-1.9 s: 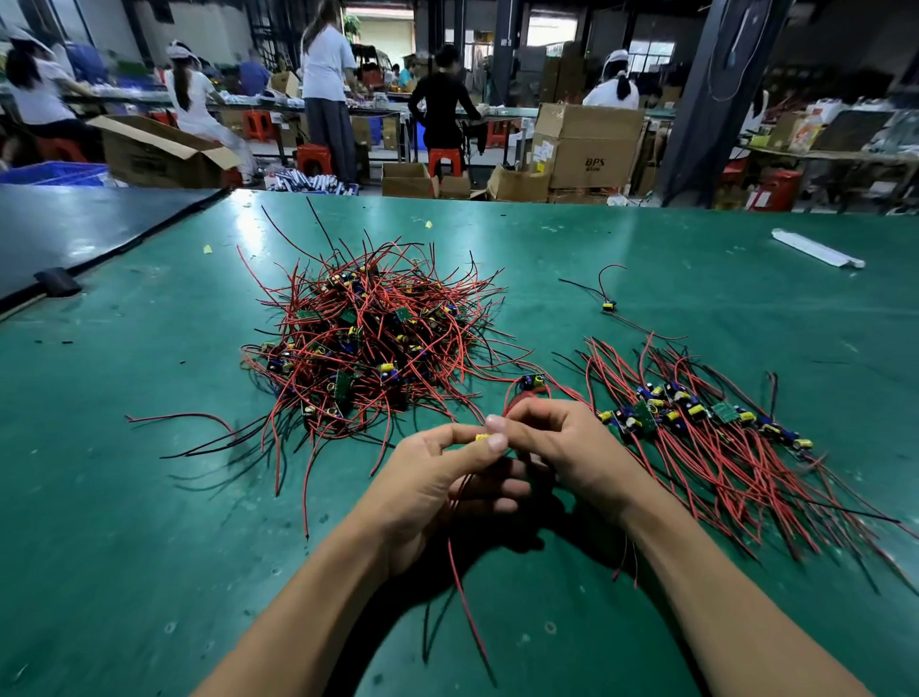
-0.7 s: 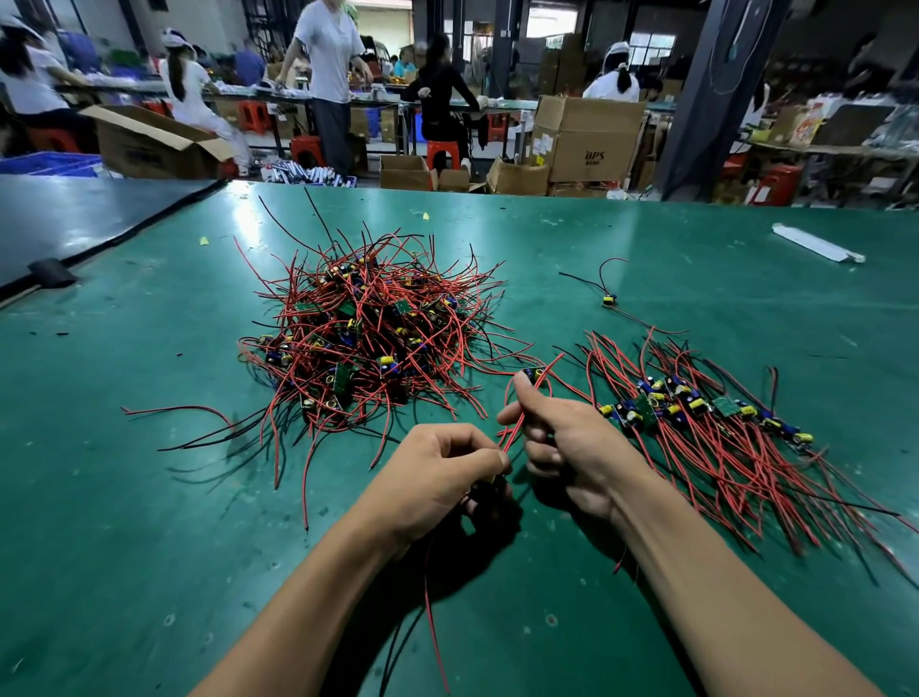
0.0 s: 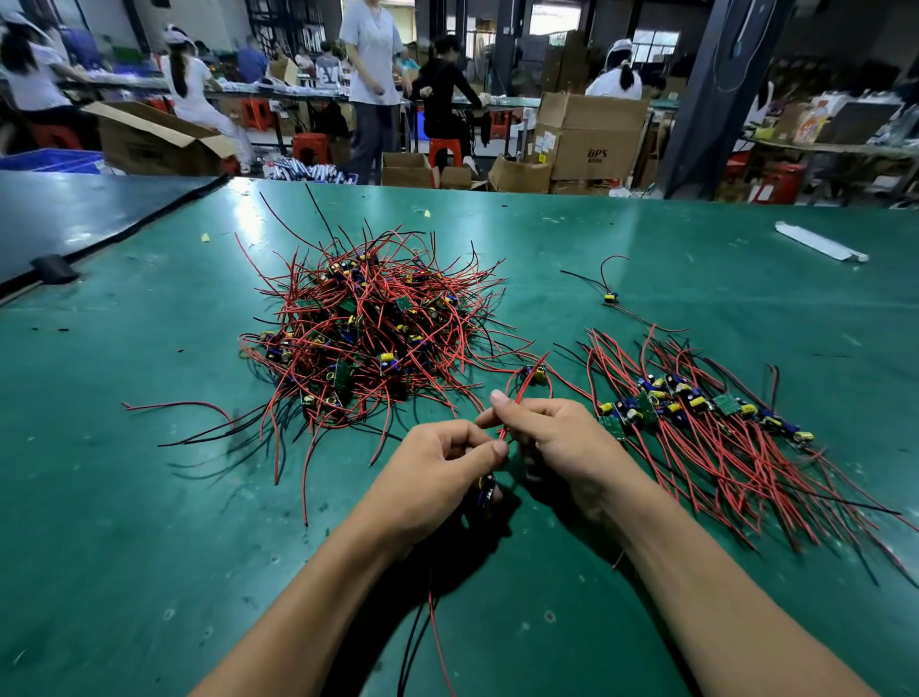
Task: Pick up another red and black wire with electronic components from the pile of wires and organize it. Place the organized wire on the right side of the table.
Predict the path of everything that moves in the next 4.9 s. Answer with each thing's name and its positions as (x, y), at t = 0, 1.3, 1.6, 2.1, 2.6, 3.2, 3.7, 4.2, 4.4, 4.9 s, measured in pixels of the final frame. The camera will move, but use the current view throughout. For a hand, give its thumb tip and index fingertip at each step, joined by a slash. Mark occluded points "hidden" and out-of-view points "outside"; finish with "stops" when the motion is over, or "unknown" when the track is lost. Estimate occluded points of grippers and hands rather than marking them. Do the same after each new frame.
small circuit board with red and black wires: (487, 490) (481, 455) (490, 415) hidden hidden hidden hidden hidden hidden (581, 416)
small circuit board with red and black wires: (534, 375) (534, 375) (534, 375) (534, 375) (534, 375) (474, 445) (470, 421) (498, 434) (496, 437) (479, 461)
left hand: (505, 448)/(501, 466) (443, 382)/(481, 414) (453, 386)/(485, 398) (514, 456)/(508, 437) (448, 410)/(457, 410) (481, 450)/(484, 419) (474, 421)/(467, 411) (497, 446)/(490, 420) (504, 448)/(507, 423) (491, 437)/(508, 436)
right hand: (489, 393)/(476, 425) (490, 384)/(497, 394) (473, 419)/(480, 393) (551, 396)/(548, 375) (492, 433)/(482, 426) (501, 429)/(484, 414) (481, 423)/(466, 399) (502, 385)/(498, 410) (508, 373)/(495, 401) (474, 406)/(467, 423)

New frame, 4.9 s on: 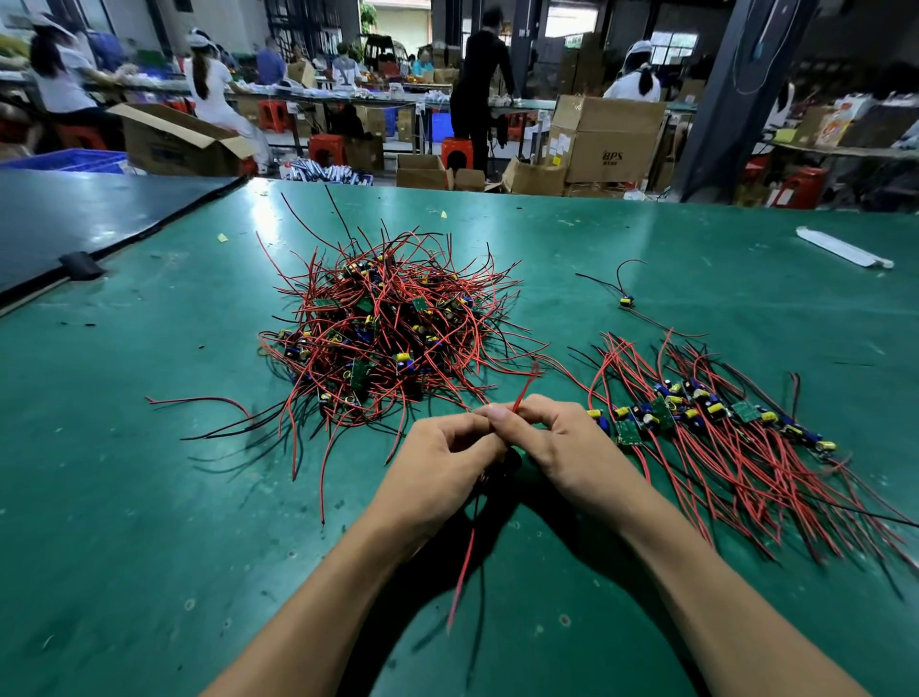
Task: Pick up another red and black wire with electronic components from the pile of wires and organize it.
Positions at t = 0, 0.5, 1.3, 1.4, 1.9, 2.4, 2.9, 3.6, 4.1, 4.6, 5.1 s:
small circuit board with red and black wires: (495, 463) (496, 478) (491, 476) (490, 476) (492, 482) (494, 454) (484, 392) (505, 438) (524, 467) (505, 476) (500, 485)
left hand: (506, 439)/(523, 439) (516, 451)/(520, 459) (509, 435)/(511, 458) (510, 436)/(513, 456) (521, 446)/(525, 464) (490, 415)/(500, 424) (459, 382)/(461, 389) (508, 419)/(512, 437) (520, 448)/(527, 450) (520, 449)/(516, 458) (526, 446)/(528, 466)
right hand: (490, 408)/(482, 425) (554, 355)/(525, 405) (520, 379)/(496, 416) (541, 365)/(512, 399) (578, 356)/(591, 401) (538, 368)/(509, 395) (494, 389)/(501, 435) (504, 400)/(499, 423) (512, 390)/(506, 423) (496, 400)/(478, 427) (513, 382)/(511, 432)

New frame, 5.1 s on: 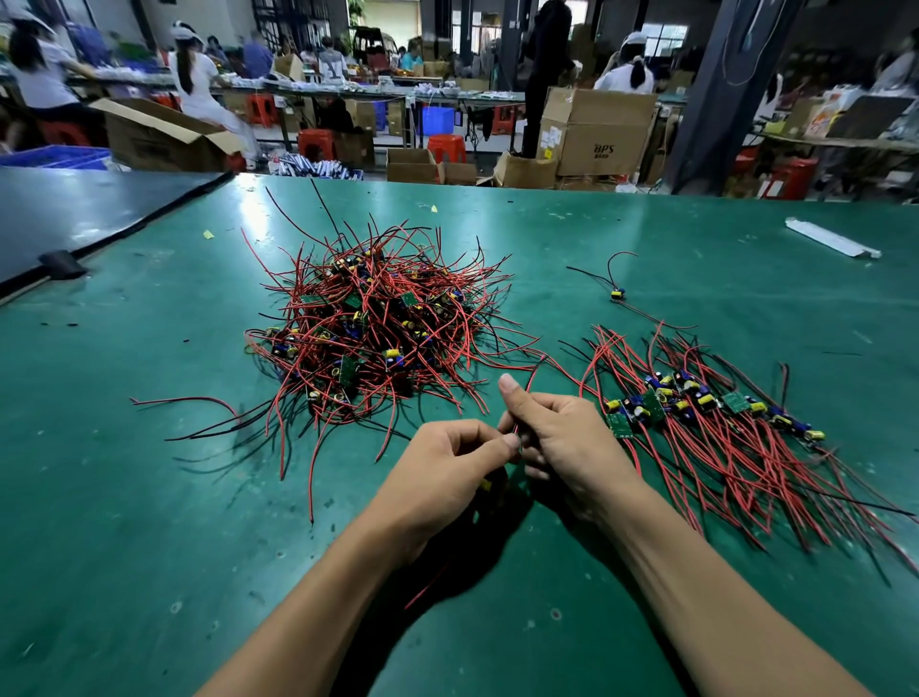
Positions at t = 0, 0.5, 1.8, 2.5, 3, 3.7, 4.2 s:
small circuit board with red and black wires: (488, 481) (485, 484) (486, 485) (476, 491) (489, 428) (590, 402) hidden
left hand: (515, 441)/(516, 461) (509, 438)/(503, 461) (508, 445)/(509, 467) (511, 447)/(512, 465) (440, 368)/(482, 393) (406, 382)/(387, 385) (440, 389)/(438, 376)
right hand: (501, 377)/(500, 427) (503, 385)/(491, 407) (486, 392)/(477, 428) (560, 349)/(525, 385) (514, 362)/(514, 372) (563, 386)/(583, 355) (506, 427)/(516, 411)

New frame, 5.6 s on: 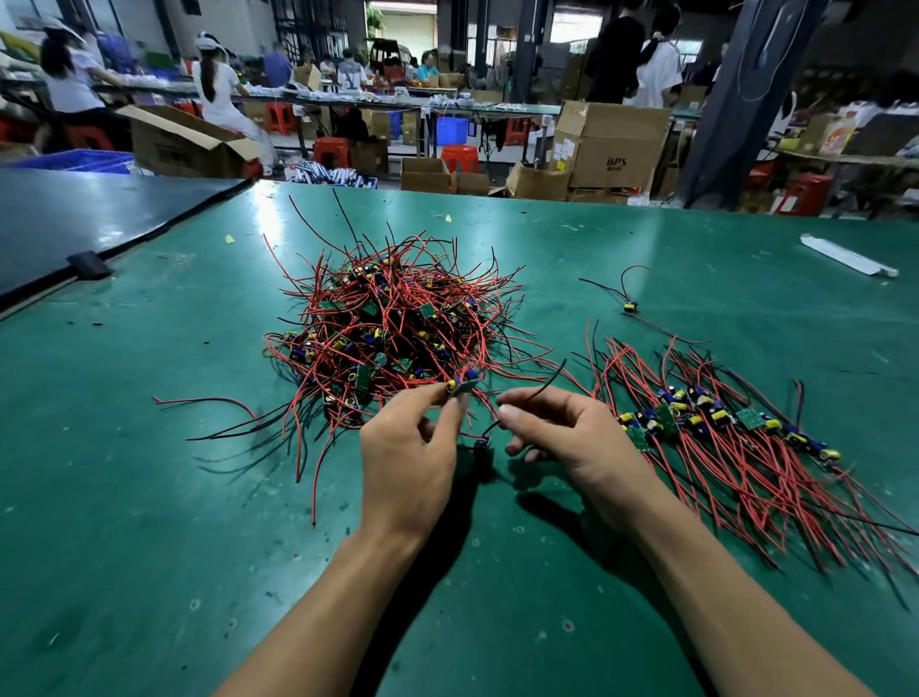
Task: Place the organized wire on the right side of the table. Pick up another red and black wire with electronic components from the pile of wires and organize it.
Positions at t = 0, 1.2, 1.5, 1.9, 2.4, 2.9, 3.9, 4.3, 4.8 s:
small circuit board with red and black wires: (464, 381) (483, 396) (495, 403) (507, 415) (496, 409) (581, 372) (502, 450) (510, 461) (503, 473)
small dark circuit board with red and black wires: (482, 451) hidden hidden hidden hidden hidden hidden (473, 411) (473, 411)
left hand: (459, 396)/(457, 386) (473, 411)/(466, 405) (505, 422)/(476, 434) (513, 416)/(499, 407) (512, 410)/(501, 392) (522, 448)/(489, 397) (503, 413)/(501, 416) (508, 435)/(515, 438) (510, 444)/(521, 449)
right hand: (501, 416)/(496, 409) (507, 407)/(498, 393) (520, 393)/(511, 385) (511, 403)/(508, 389) (520, 389)/(514, 383) (589, 350)/(587, 343) (498, 417)/(494, 410) (504, 400)/(502, 405) (498, 405)/(491, 409)

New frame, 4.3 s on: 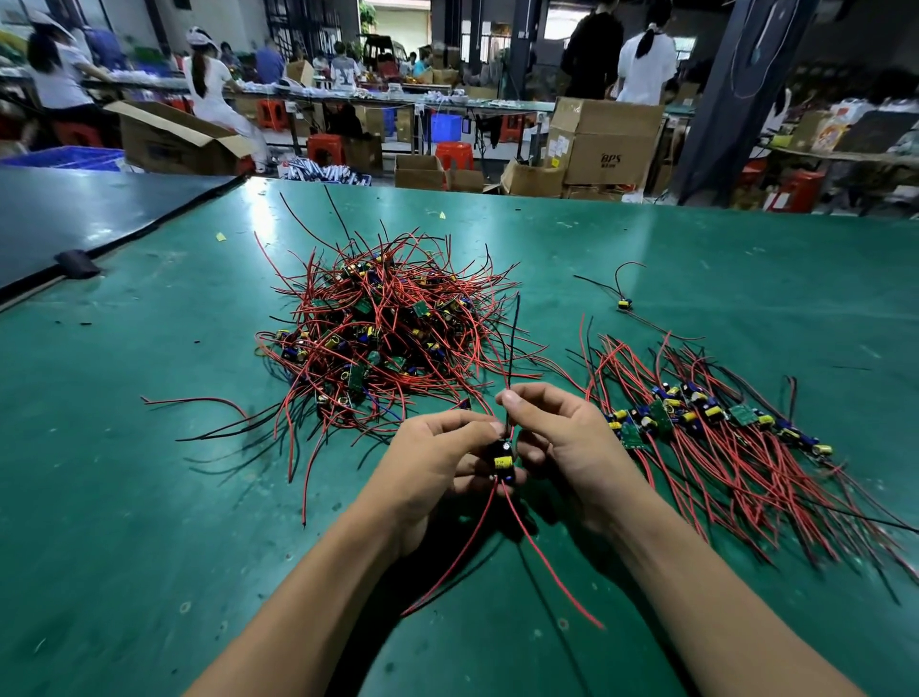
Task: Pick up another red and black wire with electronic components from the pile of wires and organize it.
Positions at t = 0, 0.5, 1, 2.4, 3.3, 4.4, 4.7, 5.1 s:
small circuit board with red and black wires: (504, 458) (498, 471) (489, 470) (491, 476) (498, 469) (476, 473) (471, 477) (468, 477)
left hand: (502, 433)/(509, 435) (504, 442)/(515, 447) (503, 444)/(519, 455) (504, 451)/(508, 472) (505, 440)/(520, 453) (501, 436)/(510, 452) stops
right hand: (498, 398)/(496, 402) (492, 402)/(485, 407) (488, 414)/(492, 419) (492, 408)/(481, 438) (490, 398)/(472, 435) (491, 396)/(466, 421) (543, 375)/(513, 394) (562, 377)/(564, 388)

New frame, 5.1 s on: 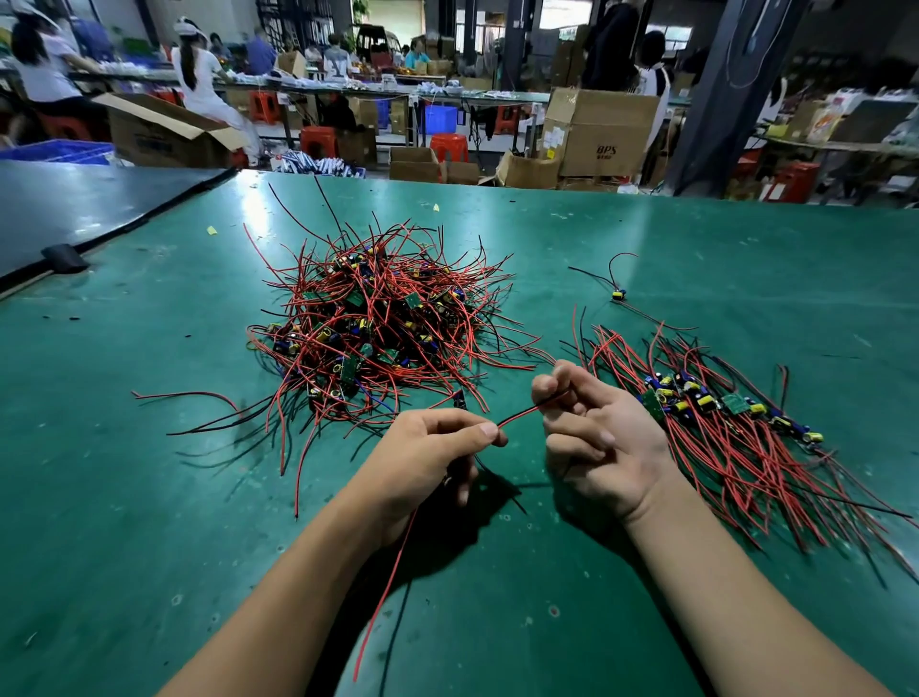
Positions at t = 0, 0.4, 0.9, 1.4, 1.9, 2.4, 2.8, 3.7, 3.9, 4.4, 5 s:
small circuit board with red and black wires: (459, 469) (456, 462) (430, 416) (458, 374) (465, 415) (498, 463) (486, 473) (477, 485) (473, 482) (471, 481) (461, 476)
left hand: (494, 429)/(503, 446) (484, 411)/(495, 428) (418, 373)/(426, 369) (446, 401)/(447, 374) (473, 395)/(498, 418) (495, 444)/(494, 440) (492, 435)/(499, 444) (506, 446)/(506, 455) (500, 449)/(507, 452) (508, 438)/(501, 455) (499, 434)/(500, 451)
right hand: (554, 368)/(556, 378) (575, 334)/(501, 359) (438, 469)/(470, 451) (497, 377)/(488, 404) (489, 391)/(503, 418) (483, 413)/(479, 421) (483, 402)/(489, 426) (538, 364)/(508, 398) (533, 359)/(497, 403) (532, 357)/(493, 403) (544, 349)/(500, 379)

